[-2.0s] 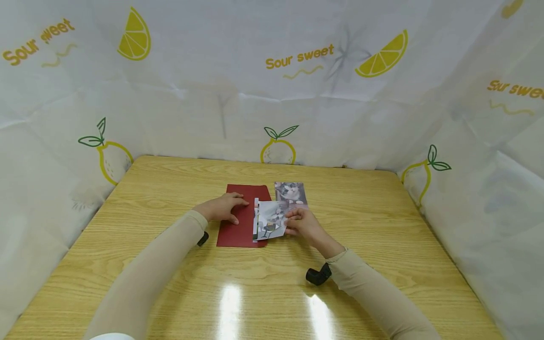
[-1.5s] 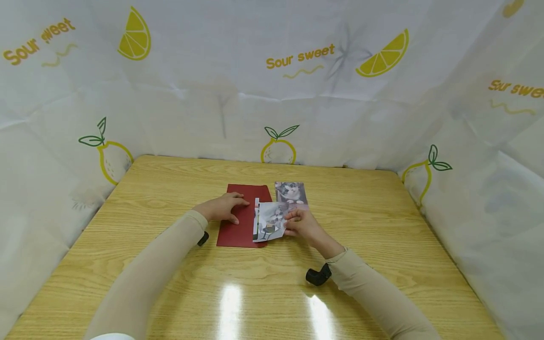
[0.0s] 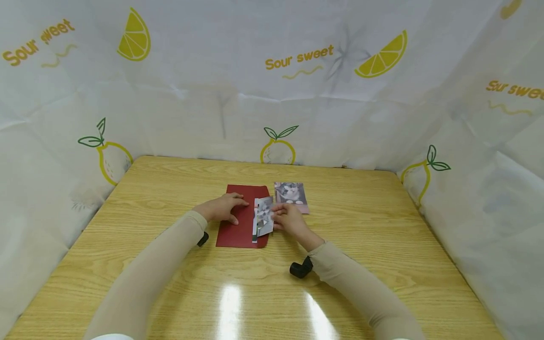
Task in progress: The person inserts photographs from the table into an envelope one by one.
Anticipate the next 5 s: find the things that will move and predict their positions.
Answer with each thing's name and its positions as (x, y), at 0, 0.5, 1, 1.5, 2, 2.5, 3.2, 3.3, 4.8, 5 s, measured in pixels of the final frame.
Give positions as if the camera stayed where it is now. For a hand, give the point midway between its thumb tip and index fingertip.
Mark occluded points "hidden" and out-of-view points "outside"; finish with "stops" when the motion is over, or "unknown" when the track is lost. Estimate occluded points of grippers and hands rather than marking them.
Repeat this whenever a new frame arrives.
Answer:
right hand: (278, 215) (274, 215) (270, 215) (268, 216) (266, 216) (264, 218) (264, 218) (265, 217) (311, 200) (310, 201)

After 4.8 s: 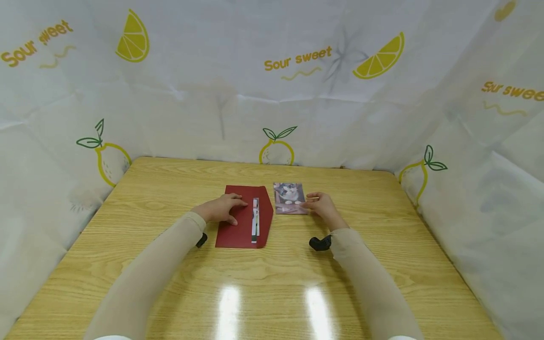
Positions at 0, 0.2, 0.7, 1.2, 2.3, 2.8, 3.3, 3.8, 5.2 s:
pink cat photograph: (290, 197) (290, 198) (289, 198) (289, 197) (292, 189) (280, 197) (277, 206) (276, 210) (269, 220)
right hand: (310, 200) (309, 201) (308, 204) (308, 204) (312, 192) (298, 204) (295, 213) (293, 215) (284, 223)

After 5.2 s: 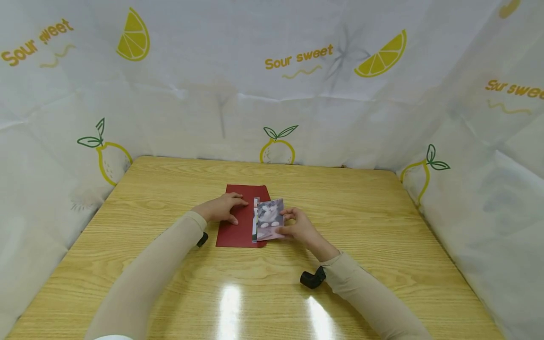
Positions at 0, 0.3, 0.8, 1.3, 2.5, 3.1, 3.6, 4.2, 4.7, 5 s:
pink cat photograph: (269, 219) (268, 219) (268, 219) (268, 219) (264, 217) (263, 218) (262, 217) (260, 218) stops
right hand: (285, 222) (281, 222) (283, 220) (283, 219) (273, 216) (272, 218) (272, 217) (268, 218) stops

